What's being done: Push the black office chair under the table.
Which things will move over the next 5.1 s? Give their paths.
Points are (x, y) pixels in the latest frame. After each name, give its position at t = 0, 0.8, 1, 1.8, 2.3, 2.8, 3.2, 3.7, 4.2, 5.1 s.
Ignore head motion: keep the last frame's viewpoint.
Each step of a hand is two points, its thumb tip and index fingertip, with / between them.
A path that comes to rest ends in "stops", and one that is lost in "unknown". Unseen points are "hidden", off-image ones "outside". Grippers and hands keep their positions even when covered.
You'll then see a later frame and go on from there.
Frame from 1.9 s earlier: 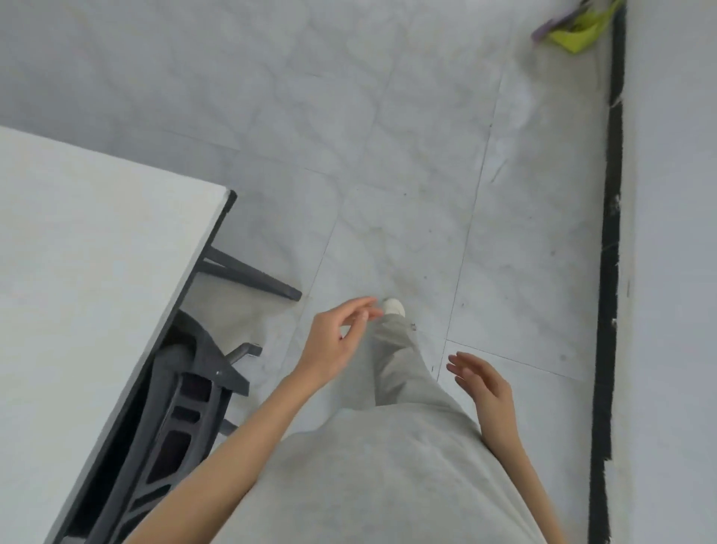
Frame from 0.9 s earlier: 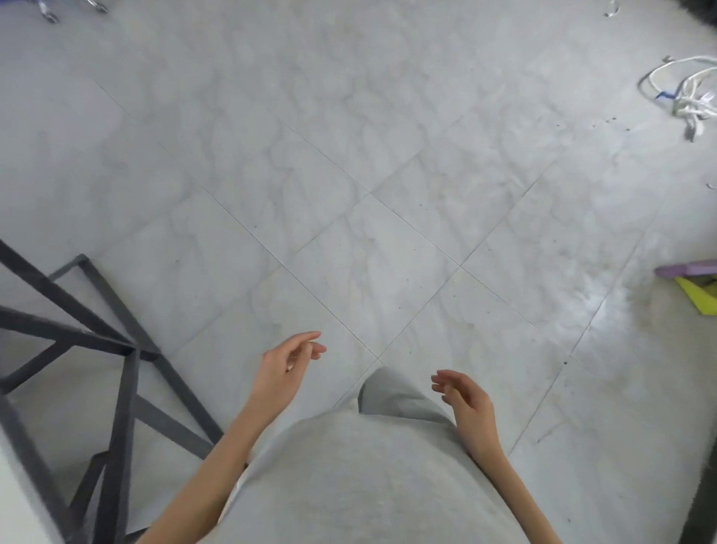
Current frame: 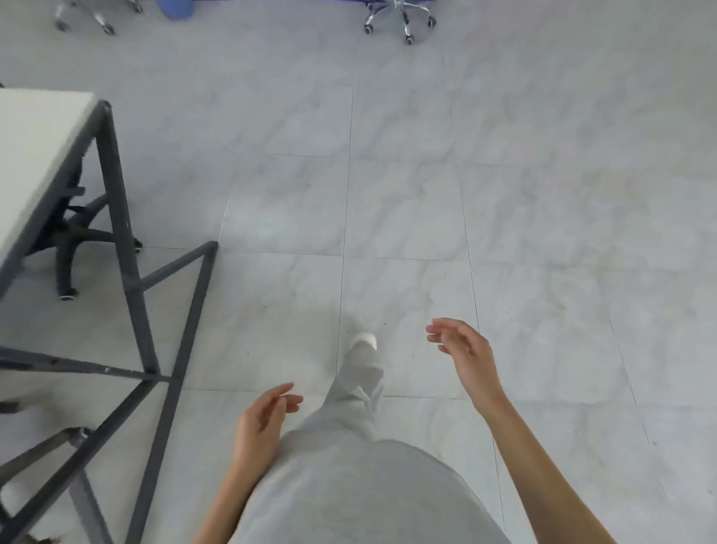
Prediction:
black office chair with black base: (58, 219) (58, 219) (58, 219) (58, 219) (58, 219) (58, 219) (25, 208) (25, 198) (38, 168) (50, 113)
left hand: (279, 401)/(295, 388) (312, 78)/(319, 62) (284, 68)/(289, 55) outside outside outside outside outside outside outside
right hand: (444, 335)/(430, 326) (390, 73)/(381, 67) (348, 1)/outside outside outside outside outside outside outside outside

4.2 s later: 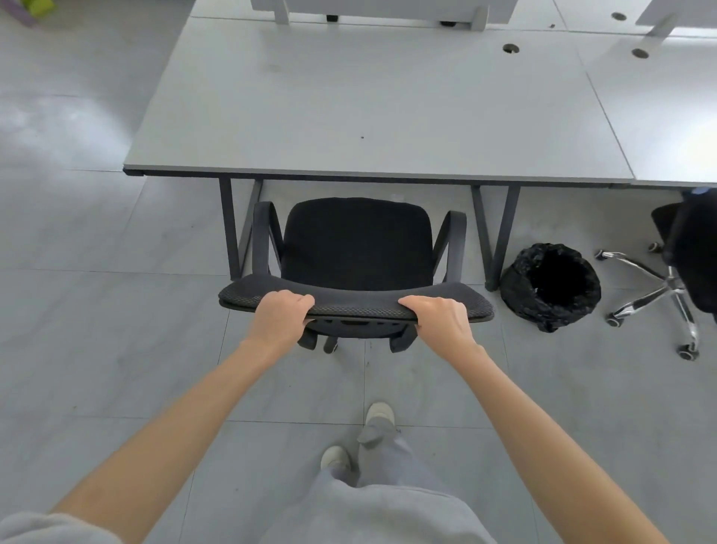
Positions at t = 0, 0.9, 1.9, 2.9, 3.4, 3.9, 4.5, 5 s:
black office chair with black base: (356, 280) (344, 327) (372, 300) (372, 286) (376, 250) (382, 250) (421, 229) (421, 229)
left hand: (298, 324)/(297, 318) (258, 401)/(268, 389) (329, 358)/(329, 354) (329, 315)/(325, 305) (350, 196)/(349, 192) (349, 199)/(349, 184) (423, 243)/(431, 248) (680, 385)/(691, 401)
right hand: (422, 320)/(402, 301) (404, 404)/(384, 388) (461, 350)/(436, 331) (449, 310)/(433, 295) (442, 197)/(426, 188) (444, 195)/(436, 183) (508, 323)/(515, 317) (579, 504)/(592, 503)

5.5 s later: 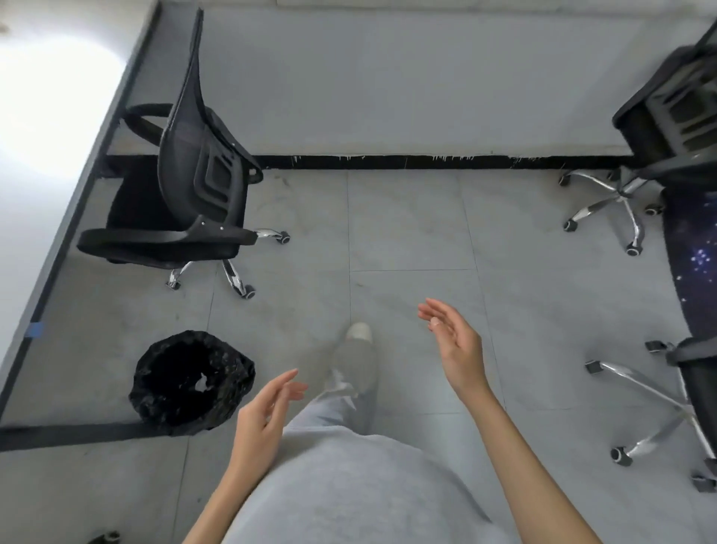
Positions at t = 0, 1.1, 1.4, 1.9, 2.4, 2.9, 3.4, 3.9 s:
black office chair with chrome base: (185, 191) (185, 191) (185, 191) (201, 194) (210, 190) (255, 217) (289, 215) (284, 215)
left hand: (288, 389)/(306, 372) (285, 86)/(284, 52) (215, 56)/(208, 51) (183, 99)/(179, 103) (215, 90)/(216, 97) (290, 135)/(286, 138) (370, 142)/(357, 135) (334, 150)/(326, 147)
right hand: (433, 322)/(423, 304) (313, 3)/outside (233, 3)/outside (196, 54)/(194, 64) (212, 45)/(202, 56) (291, 78)/(285, 88) (328, 73)/(319, 78) (334, 85)/(330, 87)

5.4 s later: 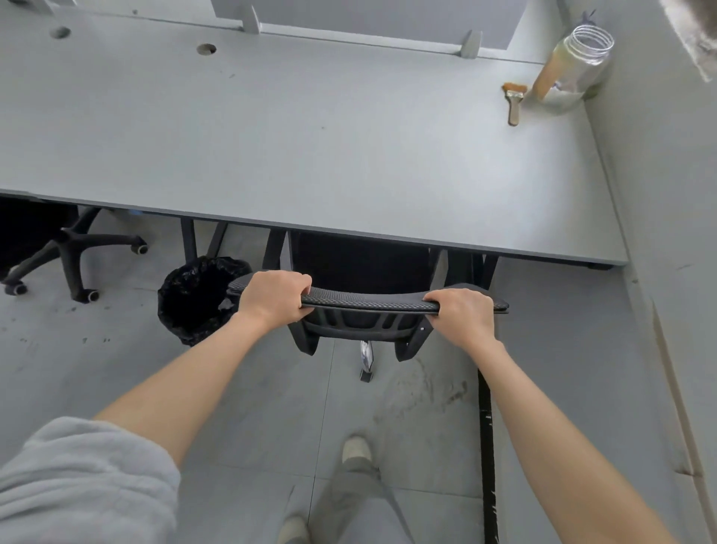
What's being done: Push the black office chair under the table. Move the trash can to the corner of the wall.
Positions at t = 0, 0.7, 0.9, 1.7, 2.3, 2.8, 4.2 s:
black office chair with chrome base: (367, 297) (363, 281) (363, 278) (384, 272) stops
trash can with black liner: (199, 298) (199, 298) (199, 298) (199, 298) (199, 298) (205, 304) outside
left hand: (312, 301)/(302, 294) (312, 249)/(301, 240) (301, 250)/(301, 241) (124, 385)/(128, 368) (98, 331)/(108, 322) (167, 316)/(166, 313) (99, 514)/(135, 494)
right hand: (427, 301)/(421, 296) (420, 258)/(416, 253) (416, 259)/(412, 253) (249, 366)/(246, 349) (180, 337)/(185, 329) (228, 318)/(234, 319) outside

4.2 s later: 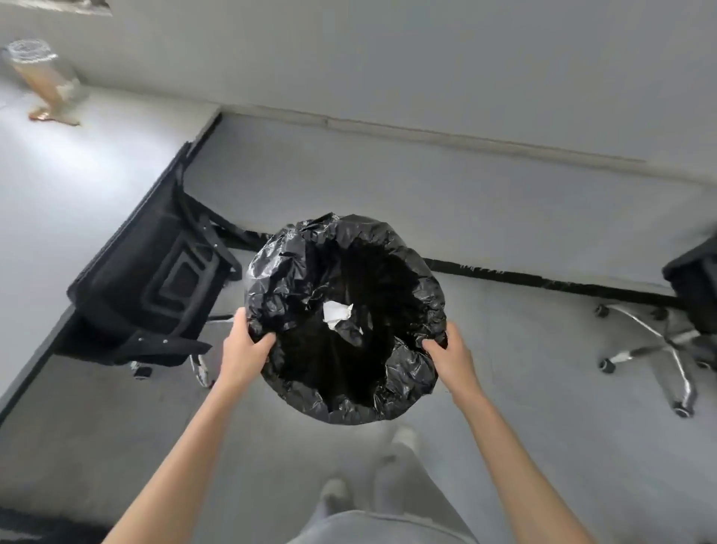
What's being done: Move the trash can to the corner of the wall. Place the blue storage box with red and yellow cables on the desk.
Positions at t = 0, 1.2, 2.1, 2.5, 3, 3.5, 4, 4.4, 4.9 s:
trash can with black liner: (345, 319) (656, 228) (586, 303) (590, 301) (594, 303) (594, 303) (594, 303) hidden hidden
left hand: (273, 332)/(265, 307) (612, 204)/(611, 193) (557, 280)/(558, 284) (572, 275)/(571, 277) (633, 274)/(631, 277) outside (687, 395)/(692, 403) outside outside
right hand: (425, 339)/(427, 322) (691, 278)/(697, 273) (611, 330)/(615, 330) (617, 324)/(624, 327) (671, 318)/(666, 320) outside (580, 410)/(601, 419) outside outside

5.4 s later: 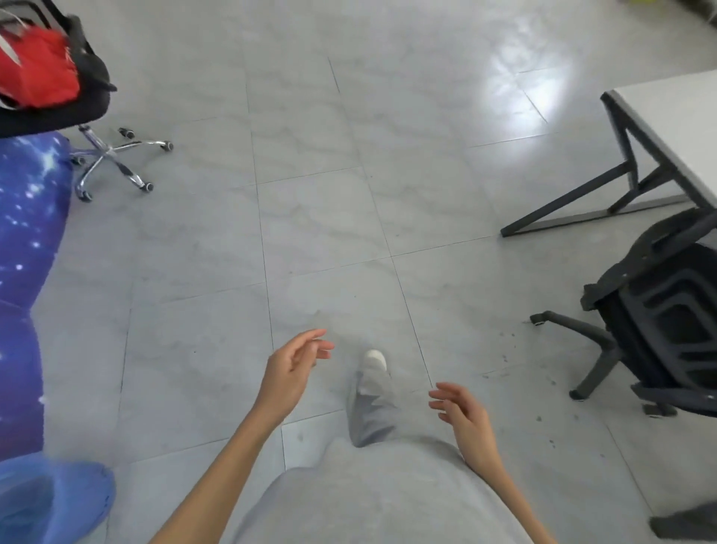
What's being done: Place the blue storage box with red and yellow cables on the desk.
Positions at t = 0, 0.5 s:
left hand: (316, 343)/(329, 333) (321, 178)/(333, 168)
right hand: (447, 406)/(435, 390) (424, 130)/(415, 112)

